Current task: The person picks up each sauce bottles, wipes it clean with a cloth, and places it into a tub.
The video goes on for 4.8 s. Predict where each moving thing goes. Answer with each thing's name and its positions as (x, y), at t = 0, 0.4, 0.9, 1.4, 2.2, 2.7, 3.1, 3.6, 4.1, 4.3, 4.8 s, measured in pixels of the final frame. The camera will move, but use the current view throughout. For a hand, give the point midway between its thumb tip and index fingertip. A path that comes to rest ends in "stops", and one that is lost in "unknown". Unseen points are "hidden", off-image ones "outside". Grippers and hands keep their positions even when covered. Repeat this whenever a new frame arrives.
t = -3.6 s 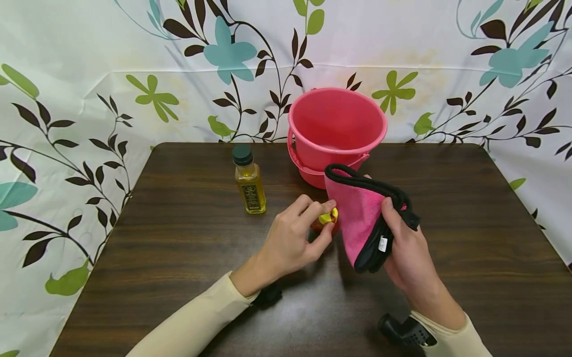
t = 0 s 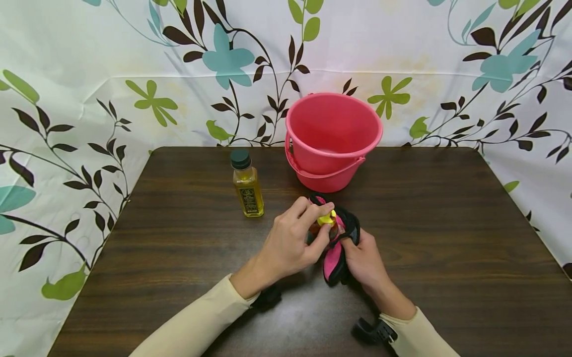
pink cloth with black trim: (341, 238) (341, 236) (343, 228) (359, 215) (356, 224) (355, 225) (355, 225) (348, 225) (343, 226) (342, 229) (344, 235)
right hand: (326, 230) (326, 223) (331, 207) (359, 191) (350, 200) (348, 201) (346, 201) (334, 205) (327, 224) (326, 222) (329, 228)

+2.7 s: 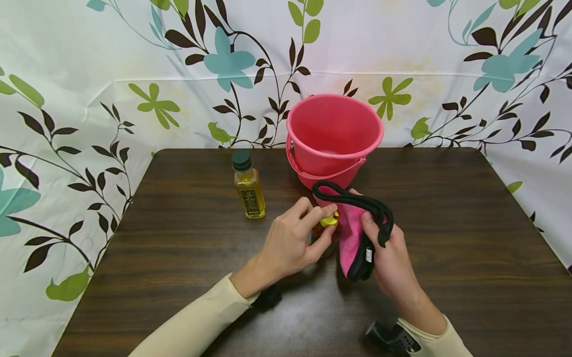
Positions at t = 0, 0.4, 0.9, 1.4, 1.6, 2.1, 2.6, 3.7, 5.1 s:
pink cloth with black trim: (356, 226) (356, 226) (349, 226) (344, 227) (343, 230) (345, 236) (343, 241) (343, 238) (362, 217)
right hand: (349, 202) (347, 202) (335, 206) (328, 225) (327, 223) (330, 229) (328, 234) (332, 220) (361, 196)

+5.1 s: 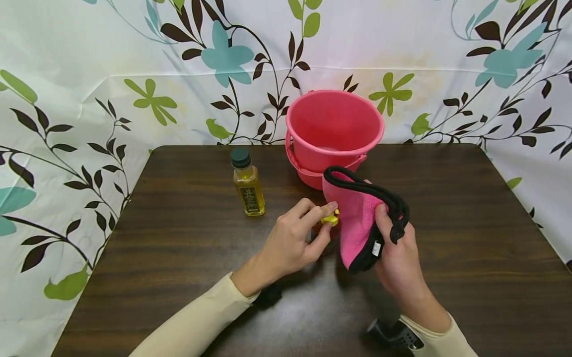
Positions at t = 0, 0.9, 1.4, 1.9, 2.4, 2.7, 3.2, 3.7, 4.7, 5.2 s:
pink cloth with black trim: (363, 215) (365, 219) (359, 226) (347, 224) (346, 227) (346, 229) (345, 235) (345, 235) (363, 213) (365, 217)
right hand: (362, 194) (363, 196) (351, 202) (334, 222) (332, 224) (335, 227) (334, 232) (333, 224) (361, 187) (362, 191)

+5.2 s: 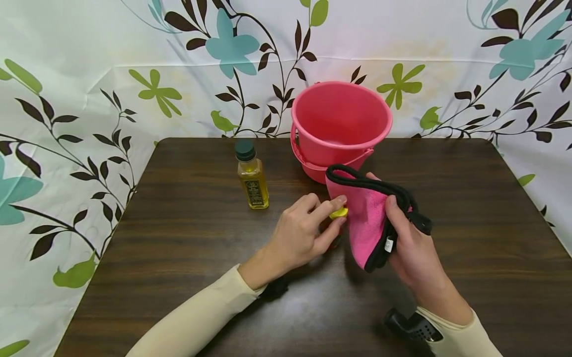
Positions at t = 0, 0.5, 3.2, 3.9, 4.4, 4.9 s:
pink cloth with black trim: (371, 213) (373, 215) (461, 232) (429, 240) stops
right hand: (368, 186) (369, 188) (459, 211) (418, 222) (404, 228) (402, 223)

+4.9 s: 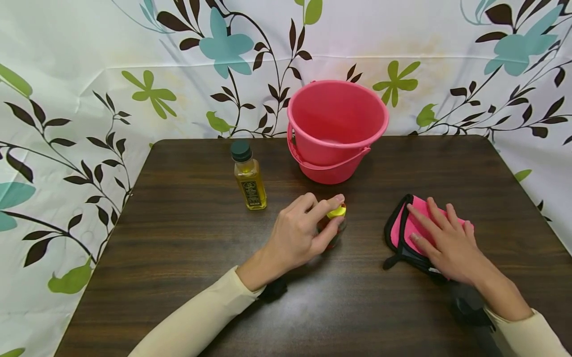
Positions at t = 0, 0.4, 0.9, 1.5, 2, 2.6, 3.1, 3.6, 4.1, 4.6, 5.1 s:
red sauce bottle with yellow cap: (336, 214) (336, 215) (336, 214) (339, 216) (338, 216) (336, 217) (332, 216) (322, 209) (316, 179) (319, 130) (325, 109)
left hand: (333, 210) (333, 210) (332, 210) (333, 215) (334, 214) (333, 214) (328, 209) (319, 197) (314, 152) (317, 85) (324, 54)
right hand: (400, 221) (400, 187) (381, 135) (351, 129) (351, 136) (353, 133) (359, 131) stops

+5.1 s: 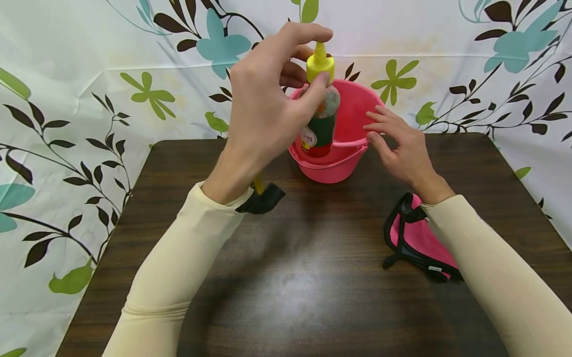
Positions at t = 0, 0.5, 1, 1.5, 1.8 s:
red sauce bottle with yellow cap: (320, 108) (330, 94) (338, 108) (337, 128) (336, 124)
left hand: (318, 54) (328, 42) (336, 63) (337, 90) (333, 88)
right hand: (357, 132) (357, 131) (360, 137) (362, 145) (362, 140)

